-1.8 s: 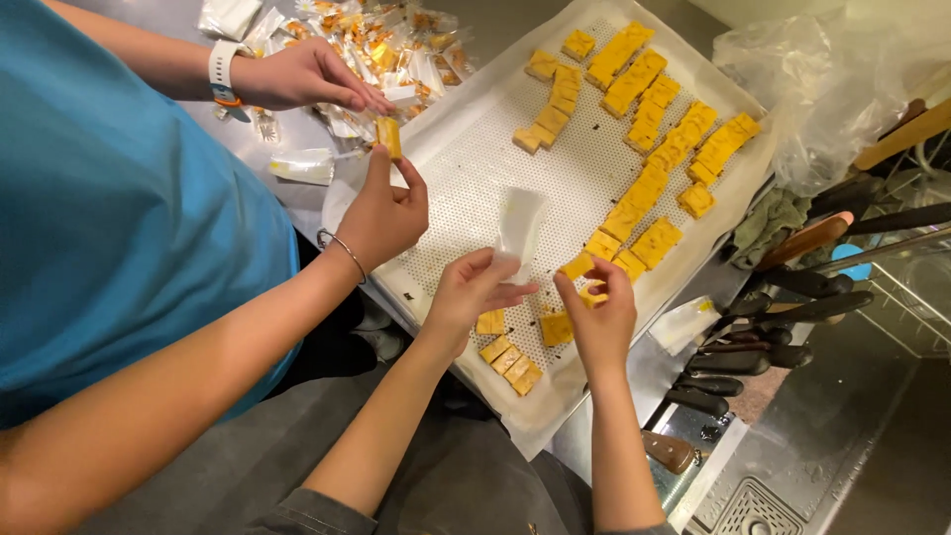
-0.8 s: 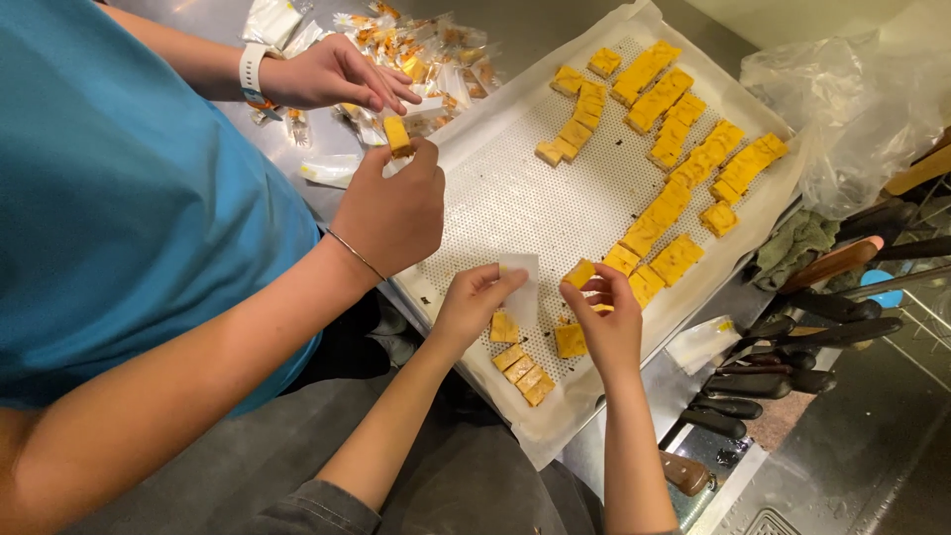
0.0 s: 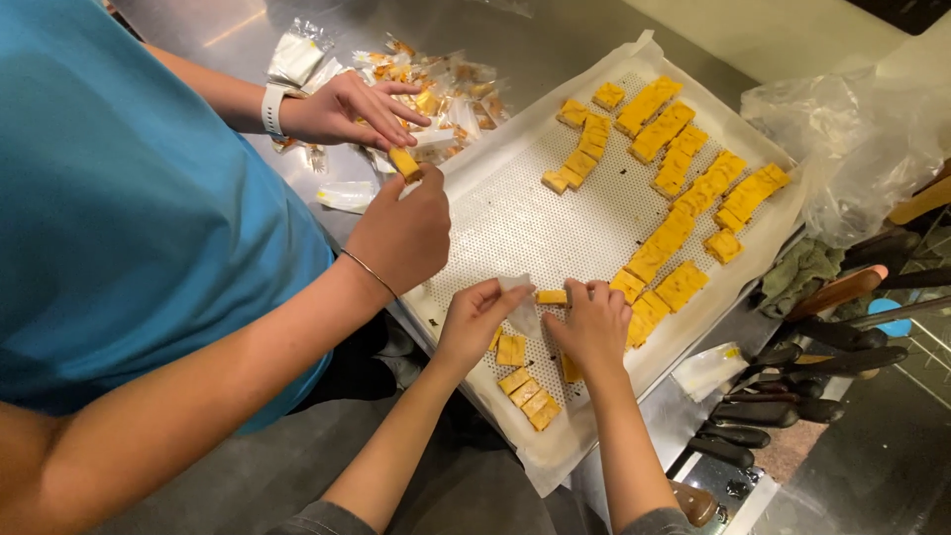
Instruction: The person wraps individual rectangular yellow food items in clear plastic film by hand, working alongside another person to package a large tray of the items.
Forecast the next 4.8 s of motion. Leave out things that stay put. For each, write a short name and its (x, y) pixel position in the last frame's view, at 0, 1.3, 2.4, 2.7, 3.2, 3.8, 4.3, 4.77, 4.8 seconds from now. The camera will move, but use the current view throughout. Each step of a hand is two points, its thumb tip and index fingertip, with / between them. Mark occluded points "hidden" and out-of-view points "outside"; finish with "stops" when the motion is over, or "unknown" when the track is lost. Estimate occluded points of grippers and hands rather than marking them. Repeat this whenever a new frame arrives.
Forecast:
yellow rectangular food piece: (551, 297) (609, 282) (601, 302) (608, 306) (590, 299) (604, 327) (611, 334) stops
clear plastic wrapper: (517, 297) (536, 317) (541, 327) (552, 331) (550, 329) (552, 324) (576, 332) stops
left hand: (529, 287)/(531, 284) (553, 324)/(532, 312) (555, 321)/(533, 312) (560, 327)/(540, 316) (556, 324)/(539, 320) (554, 317)/(533, 319) (582, 334)/(562, 326) (589, 333)/(571, 327) (589, 333)/(572, 329)
right hand: (542, 316)/(568, 291) (610, 301)/(608, 287) (606, 323)/(603, 303) (615, 326)/(609, 303) (596, 321)/(593, 298) (615, 343)/(608, 330) (613, 347)/(612, 341) (612, 361)/(628, 343) (612, 361)/(628, 342)

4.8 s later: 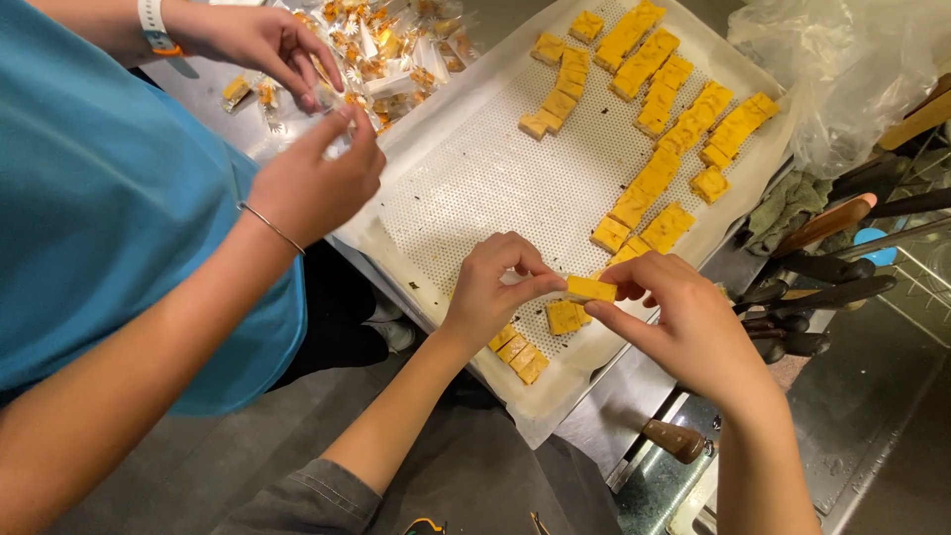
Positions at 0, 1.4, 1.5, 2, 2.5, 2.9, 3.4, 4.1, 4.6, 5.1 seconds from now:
yellow rectangular food piece: (591, 288) hidden hidden (477, 277) hidden hidden hidden hidden hidden hidden
clear plastic wrapper: (556, 282) (515, 263) (518, 262) (482, 261) (474, 280) (479, 279) (501, 275) hidden hidden hidden
yellow rectangular food piece: (547, 120) (547, 120) (547, 120) (547, 120) (539, 118) (545, 152) (553, 239) (544, 251) (781, 277) (811, 325)
left hand: (566, 283)/(548, 281) (544, 258)/(519, 266) (542, 259)/(517, 264) (471, 240)/(477, 243) (497, 287)/(483, 270) (501, 285)/(487, 274) (513, 275)/(512, 282) (522, 54)/outside (648, 365)/(653, 362) (674, 341)/(684, 333)
right hand: (590, 311)/(606, 290) (542, 261)/(521, 250) (539, 254)/(522, 233) (566, 173)/(560, 135) (548, 122)/(535, 111) (554, 171)/(545, 140) (540, 266)/(556, 220) (535, 252)/(560, 250) (755, 291)/(792, 286) (788, 334)/(826, 332)

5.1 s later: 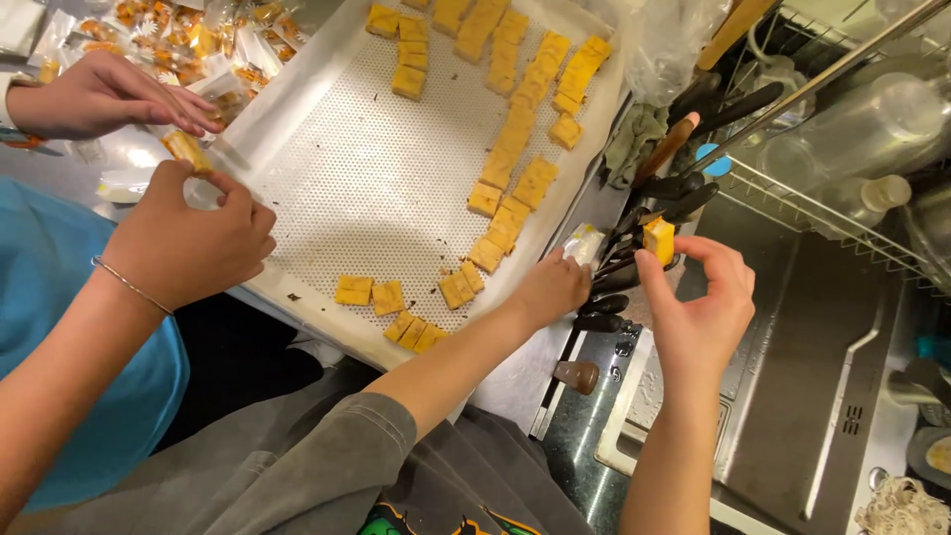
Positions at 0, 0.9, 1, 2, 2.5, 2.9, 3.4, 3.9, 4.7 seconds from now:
yellow rectangular food piece: (658, 241) (525, 215) (501, 220) (309, 219) (481, 174) (507, 186) (494, 163) (474, 181) (449, 165)
clear plastic wrapper: (582, 248) (426, 233) (405, 237) (382, 223) (368, 215) (374, 214) (384, 212) (396, 210) (377, 214)
left hand: (572, 284)/(579, 275) (408, 229)/(381, 195) (389, 227)/(371, 200) (592, 304)/(602, 302) (366, 193)/(372, 183) (278, 219)/(307, 238) (232, 200)/(253, 176) (411, 202)/(425, 181) (385, 214)/(362, 210)
right hand: (642, 254)/(670, 244) (507, 234)/(534, 217) (486, 235)/(514, 218) (311, 236)/(321, 211) (469, 192)/(490, 178) (488, 193)/(513, 180) (484, 176)/(498, 168) (470, 186)/(494, 169) (434, 181)/(448, 171)

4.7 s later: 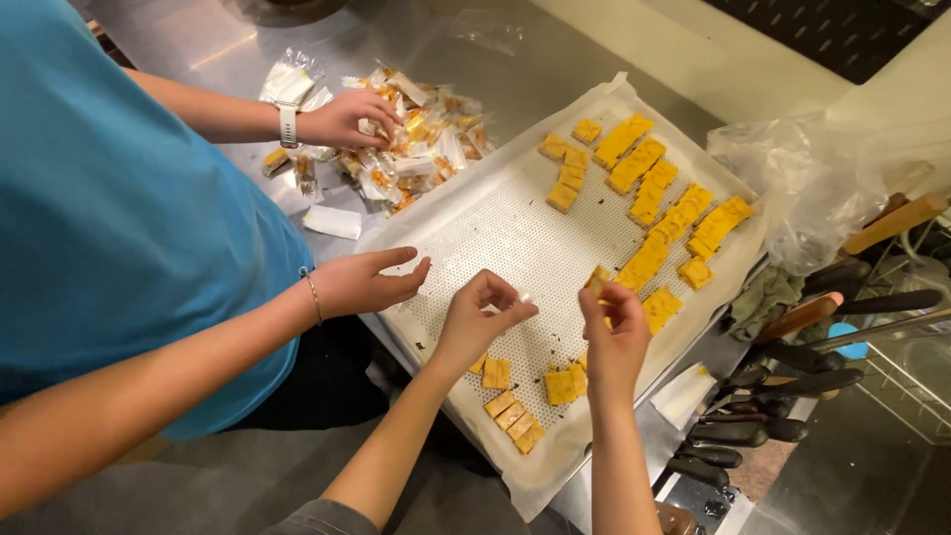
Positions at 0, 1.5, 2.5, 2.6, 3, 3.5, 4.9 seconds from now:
yellow rectangular food piece: (597, 282) (586, 288) (546, 305) (545, 306) (538, 313) (549, 306) (550, 332)
clear plastic wrapper: (525, 305) (557, 347) (497, 306) (495, 307) (492, 303) (493, 302) (520, 330)
left hand: (533, 307)/(513, 298) (565, 338)/(555, 332) (493, 294)/(488, 293) (489, 293)/(485, 292) (484, 293)/(481, 292) (486, 292)/(484, 291) (524, 325)/(522, 320)
right hand: (582, 292)/(593, 287) (574, 303)/(592, 285) (538, 313)/(555, 309) (533, 313)/(551, 314) (544, 326)/(555, 301) (544, 316)/(557, 312) (547, 340)/(565, 330)

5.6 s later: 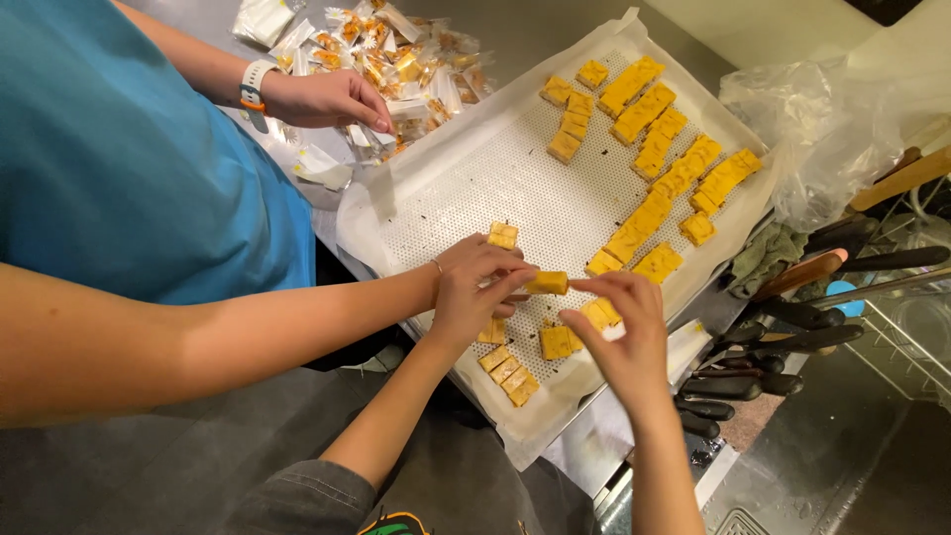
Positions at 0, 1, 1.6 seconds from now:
yellow rectangular food piece: (545, 282) (494, 292) (467, 300)
clear plastic wrapper: (523, 282) (500, 292) (470, 292)
left hand: (532, 274)/(530, 269) (532, 287)/(529, 286) (468, 260)/(476, 267)
right hand: (558, 313)/(574, 280) (549, 315)/(523, 309) (554, 236)/(534, 239)

